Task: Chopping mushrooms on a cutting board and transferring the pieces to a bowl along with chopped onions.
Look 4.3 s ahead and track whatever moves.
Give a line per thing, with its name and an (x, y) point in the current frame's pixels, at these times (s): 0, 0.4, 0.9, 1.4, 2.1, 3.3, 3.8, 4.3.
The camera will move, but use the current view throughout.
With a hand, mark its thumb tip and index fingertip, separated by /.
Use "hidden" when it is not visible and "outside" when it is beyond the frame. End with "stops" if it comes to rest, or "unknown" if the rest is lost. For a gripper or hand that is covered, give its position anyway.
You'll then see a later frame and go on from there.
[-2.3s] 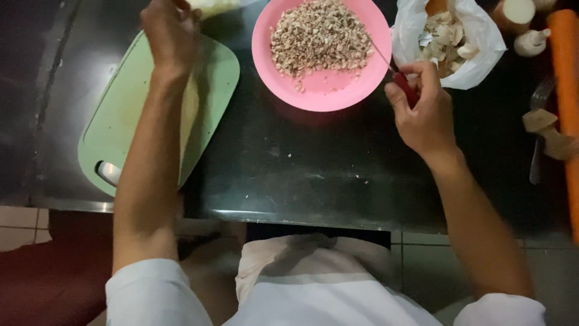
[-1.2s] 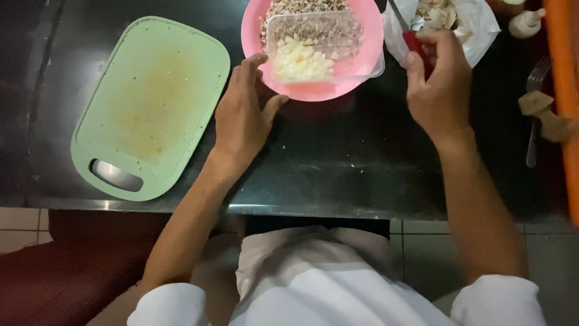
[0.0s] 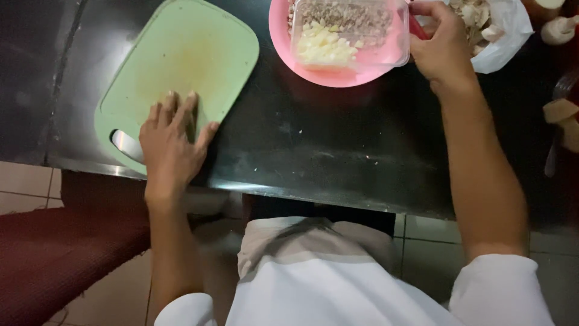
green cutting board: (176, 83) (266, 138) (396, 142) (400, 137) (373, 148) (242, 19) outside outside
pink bowl of chopped mushrooms: (337, 27) (331, 24) (313, 30) (312, 43) stops
clear plastic tray of chopped onions: (348, 34) (343, 28) (322, 36) (314, 46) stops
red-handled knife: (414, 23) (412, 15) (387, 29) (385, 38) stops
left hand: (214, 123)/(190, 93) (272, 201)/(268, 159) (372, 201)/(389, 163) (323, 139)/(307, 105) (280, 191)/(301, 211) (125, 28)/(158, 12) outside outside
right hand: (400, 32)/(407, 8) (401, 26)/(404, 4) (381, 44)/(384, 16) (415, 52)/(421, 33) (430, 179)/(438, 162) (398, 20)/(401, 25) unknown

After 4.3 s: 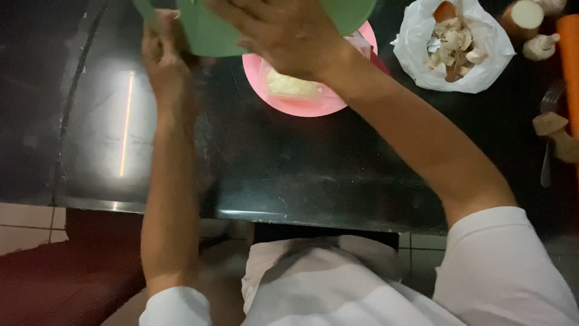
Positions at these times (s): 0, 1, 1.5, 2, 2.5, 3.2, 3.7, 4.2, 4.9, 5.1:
green cutting board: (244, 14) (198, 26) (179, 36) (195, 20) outside outside stops
pink bowl of chopped mushrooms: (308, 77) (312, 52) (331, 66) (324, 68) (344, 8) (355, 32) (411, 121) (443, 159) (422, 178) (433, 187)
clear plastic tray of chopped onions: (299, 81) (318, 62) (336, 78) (328, 94) (347, 42) (354, 71) (401, 153) (431, 187) (411, 209) (421, 219)
red-handled knife: (377, 62) (372, 46) (394, 63) (384, 57) (422, 14) (429, 45) (508, 100) (529, 135) (548, 130) (568, 140)
left hand: (163, 23)/(176, 15) (161, 63)/(182, 59) (162, 72)/(176, 66) (186, 77)/(193, 71) (192, 42)/(199, 41) (287, 11)/(313, 29) (362, 108)/(374, 113) (402, 155)/(401, 151) (383, 172)/(384, 176) (400, 187)/(398, 180)

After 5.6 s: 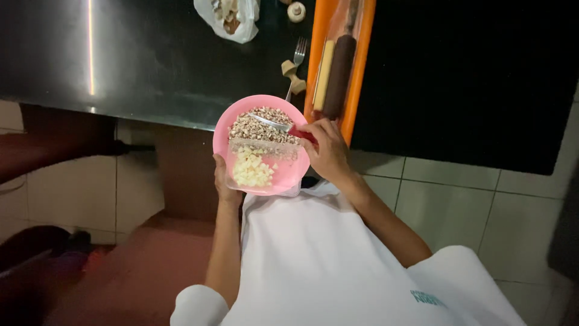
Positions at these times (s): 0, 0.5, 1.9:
pink bowl of chopped mushrooms: (262, 145) (261, 138) (298, 113)
clear plastic tray of chopped onions: (264, 167) (259, 161) (291, 137)
red-handled knife: (286, 129) (277, 128) (327, 110)
left hand: (215, 157)/(234, 145) (209, 147)/(231, 134) (241, 109)/(265, 103)
right hand: (302, 141)/(303, 129) (298, 139)/(292, 127) (366, 115)/(361, 105)

